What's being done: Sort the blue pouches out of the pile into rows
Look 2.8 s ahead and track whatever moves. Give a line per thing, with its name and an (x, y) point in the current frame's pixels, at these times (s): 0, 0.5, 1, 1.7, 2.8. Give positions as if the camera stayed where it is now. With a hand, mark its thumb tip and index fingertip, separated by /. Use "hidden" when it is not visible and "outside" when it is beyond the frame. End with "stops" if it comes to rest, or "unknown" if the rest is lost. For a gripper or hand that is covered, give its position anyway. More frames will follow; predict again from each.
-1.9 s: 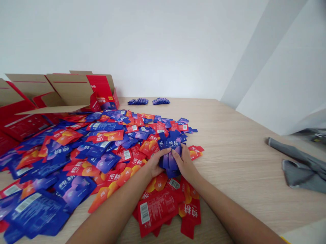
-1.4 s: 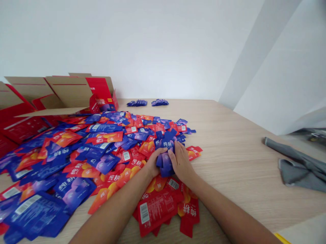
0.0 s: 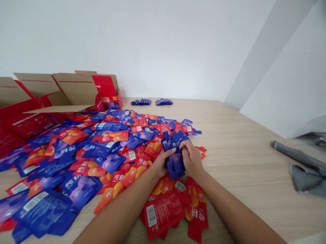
stack of blue pouches: (174, 161) (175, 161) (167, 157) stops
left hand: (176, 149)/(178, 149) (178, 152)/(180, 151) (166, 145)/(169, 146) (166, 147)/(167, 147) (164, 146)/(172, 146)
right hand: (186, 148)/(182, 149) (185, 142)/(182, 141) (174, 151)/(168, 140) (177, 155)/(167, 146) (197, 139)/(194, 139)

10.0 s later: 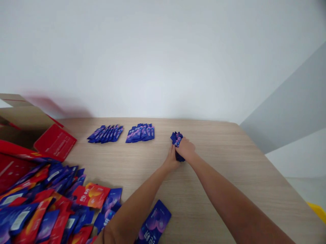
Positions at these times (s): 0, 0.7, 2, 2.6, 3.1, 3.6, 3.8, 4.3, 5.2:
stack of blue pouches: (178, 145) (179, 139) (172, 133) (171, 132) stops
left hand: (181, 159)/(177, 143) (177, 151)/(172, 136) (166, 142)/(166, 129) (173, 142)/(166, 129) (172, 140)/(165, 128) (171, 140)/(165, 128) stops
right hand: (175, 146)/(182, 139) (184, 143)/(185, 140) (184, 137)/(181, 131) (184, 140)/(182, 131) (182, 137)/(182, 132) (182, 139)/(181, 131) (181, 140)/(178, 132) (182, 140)/(177, 134) (180, 134)/(181, 129)

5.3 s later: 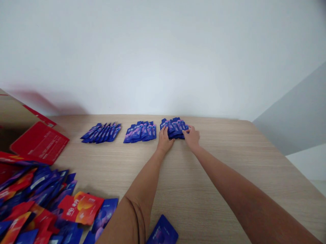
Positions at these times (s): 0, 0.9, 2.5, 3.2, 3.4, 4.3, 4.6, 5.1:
left hand: (173, 139)/(169, 127) (173, 138)/(168, 126) (174, 138)/(167, 127) (165, 134)/(164, 126) (164, 132)/(164, 127) (170, 134)/(167, 127) (169, 132)/(167, 127) (165, 132)/(165, 127)
right hand: (185, 131)/(188, 126) (186, 135)/(184, 133) (187, 132)/(187, 135) (175, 134)/(170, 129) (173, 139)/(169, 133) (189, 143)/(190, 135) stops

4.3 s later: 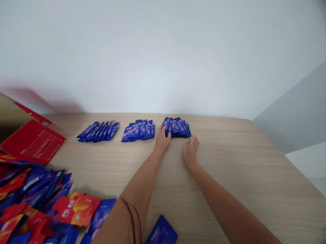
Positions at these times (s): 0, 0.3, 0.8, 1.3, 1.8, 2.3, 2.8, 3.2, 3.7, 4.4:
left hand: (169, 133)/(166, 125) (168, 131)/(166, 126) (164, 131)/(164, 126) (165, 131)/(165, 125) (167, 141)/(168, 132) (151, 186)/(151, 172) (162, 144)/(161, 136) (166, 130)/(162, 126) (169, 132)/(167, 125) (173, 131)/(167, 124)
right hand: (188, 141)/(189, 133) (188, 141)/(189, 133) (188, 141)/(189, 133) (188, 141)/(189, 133) (189, 141)/(190, 133) (196, 180)/(196, 167) (196, 188)/(196, 173) stops

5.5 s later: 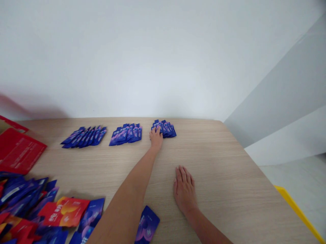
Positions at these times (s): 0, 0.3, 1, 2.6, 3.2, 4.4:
left hand: (160, 133)/(160, 127) (166, 133)/(166, 127) (167, 135)/(167, 129) (151, 138)/(149, 132) (147, 136)/(148, 126) (169, 135)/(167, 127)

